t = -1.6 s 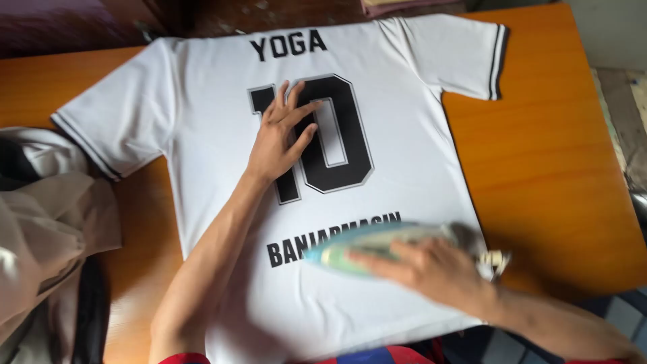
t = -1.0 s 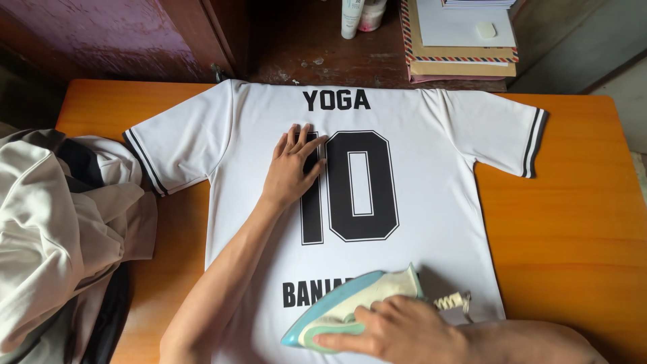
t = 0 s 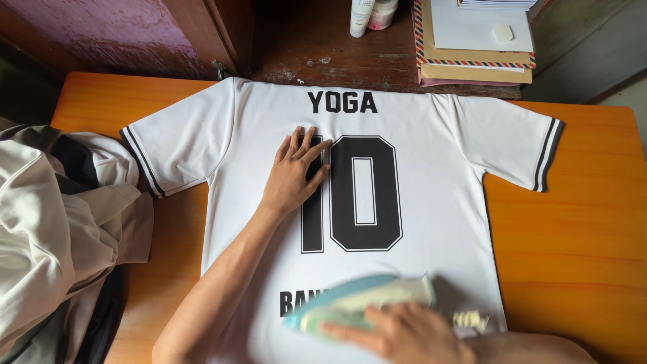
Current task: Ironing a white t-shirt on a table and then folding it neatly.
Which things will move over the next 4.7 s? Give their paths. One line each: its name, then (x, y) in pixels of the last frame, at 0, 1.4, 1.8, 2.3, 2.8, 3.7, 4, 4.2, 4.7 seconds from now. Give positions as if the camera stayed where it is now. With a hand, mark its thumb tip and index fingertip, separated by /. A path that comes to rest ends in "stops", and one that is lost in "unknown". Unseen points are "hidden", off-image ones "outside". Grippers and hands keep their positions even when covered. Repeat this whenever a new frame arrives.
blue and cream clothes iron: (366, 309) (390, 245) (421, 205) (383, 275) (398, 227) (380, 254) (370, 277) (389, 219) (368, 272)
right hand: (355, 348)/(328, 325) (393, 264)/(362, 228) (412, 200)/(407, 168) (382, 297)/(343, 272) (388, 234)/(375, 198) (372, 265)/(341, 252) (369, 284)/(336, 268) (387, 220)/(369, 183) (364, 285)/(333, 256)

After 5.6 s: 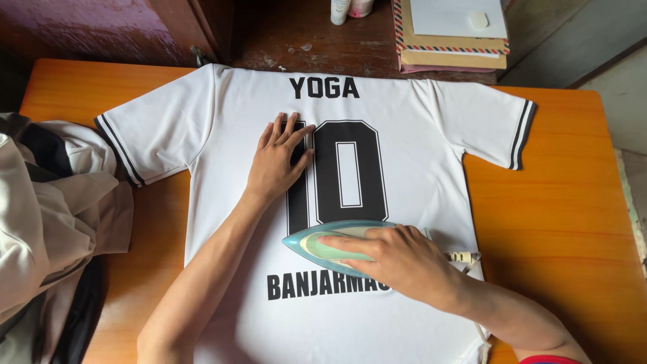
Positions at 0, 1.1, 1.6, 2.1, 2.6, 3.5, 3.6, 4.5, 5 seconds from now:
blue and cream clothes iron: (356, 248) (350, 289) (369, 183) (303, 203) (271, 221) (271, 250) (281, 207) (272, 277) (279, 228)
left hand: (309, 152)/(310, 125) (308, 151)/(309, 125) (235, 156)/(232, 130) (221, 162)/(220, 138) stops
right hand: (349, 266)/(324, 238) (350, 321)/(320, 304) (357, 174)/(345, 146) (289, 209)/(267, 185) (254, 231)/(229, 216) (250, 258)/(217, 250) (258, 212)/(237, 192) (253, 297)/(216, 296) (260, 238)/(234, 222)

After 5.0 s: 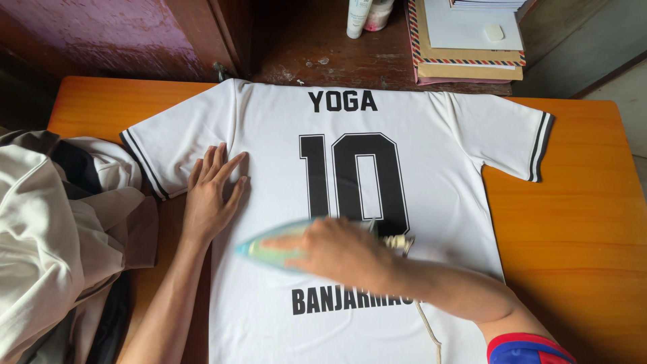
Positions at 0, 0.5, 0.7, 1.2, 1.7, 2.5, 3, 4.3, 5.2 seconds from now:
blue and cream clothes iron: (305, 246) (300, 283) (305, 239) (296, 303) (305, 231) (300, 261) (299, 283) (301, 293) (301, 303)
right hand: (287, 256)/(262, 240) (284, 298)/(252, 296) (283, 248)/(258, 229) (283, 323)/(248, 322) (288, 241)/(268, 212) (284, 266)/(252, 254) (279, 293)/(247, 285) (278, 313)/(247, 310) (284, 321)/(250, 326)

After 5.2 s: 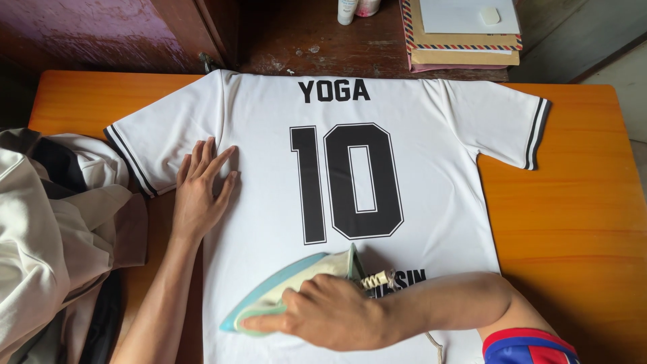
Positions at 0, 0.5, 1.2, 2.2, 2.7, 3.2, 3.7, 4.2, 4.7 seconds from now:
blue and cream clothes iron: (295, 295) (300, 226) (296, 247) (310, 199) (289, 293) (301, 223) (295, 274) (296, 244) (298, 260)
right hand: (278, 314)/(244, 320) (280, 237)/(258, 211) (278, 253)/(243, 242) (294, 197)/(276, 170) (280, 309)/(241, 313) (286, 231)/(264, 205) (286, 290)/(246, 284) (279, 261)/(250, 244) (280, 268)/(251, 260)

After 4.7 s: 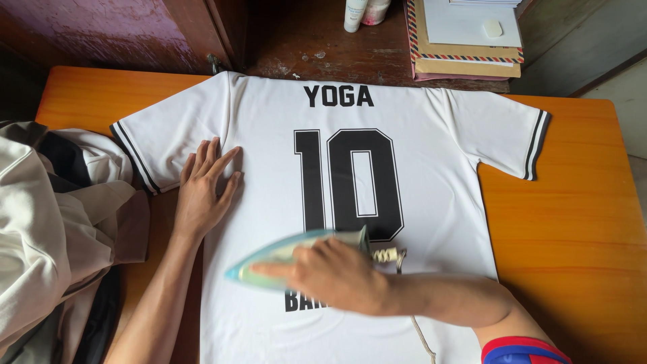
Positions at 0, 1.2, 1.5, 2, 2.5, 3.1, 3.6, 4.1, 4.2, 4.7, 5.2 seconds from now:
blue and cream clothes iron: (299, 261) (301, 235) (298, 265) (295, 280) (300, 253) (296, 278) (300, 235) (295, 286) (298, 261) (295, 274) (301, 234)
right hand: (281, 267)/(253, 258) (283, 251)/(259, 225) (281, 277)/(246, 267) (283, 307)/(244, 293) (282, 252)/(252, 241) (270, 289)/(239, 286) (282, 251)/(258, 226) (279, 296)/(248, 297) (277, 266)/(251, 252) (272, 287)/(242, 280) (285, 248)/(262, 223)

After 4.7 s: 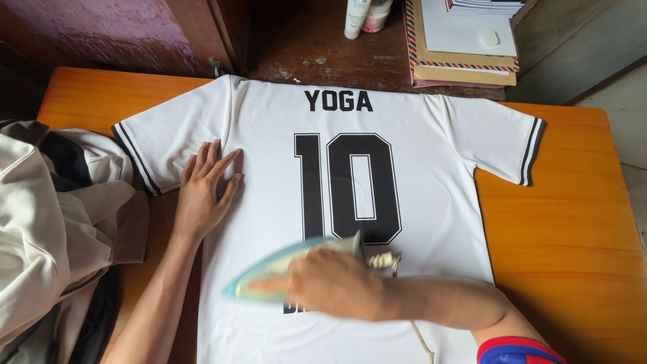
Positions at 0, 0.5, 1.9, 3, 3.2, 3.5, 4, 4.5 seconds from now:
blue and cream clothes iron: (296, 273) (303, 233) (295, 281) (303, 234) (301, 238) (295, 286) (304, 227) (297, 279)
right hand: (273, 285)/(244, 278) (287, 247)/(264, 222) (278, 288)/(245, 285) (283, 244)/(263, 220) (282, 250)/(260, 227) (276, 296)/(246, 297) (287, 236)/(268, 206) (281, 289)/(246, 293)

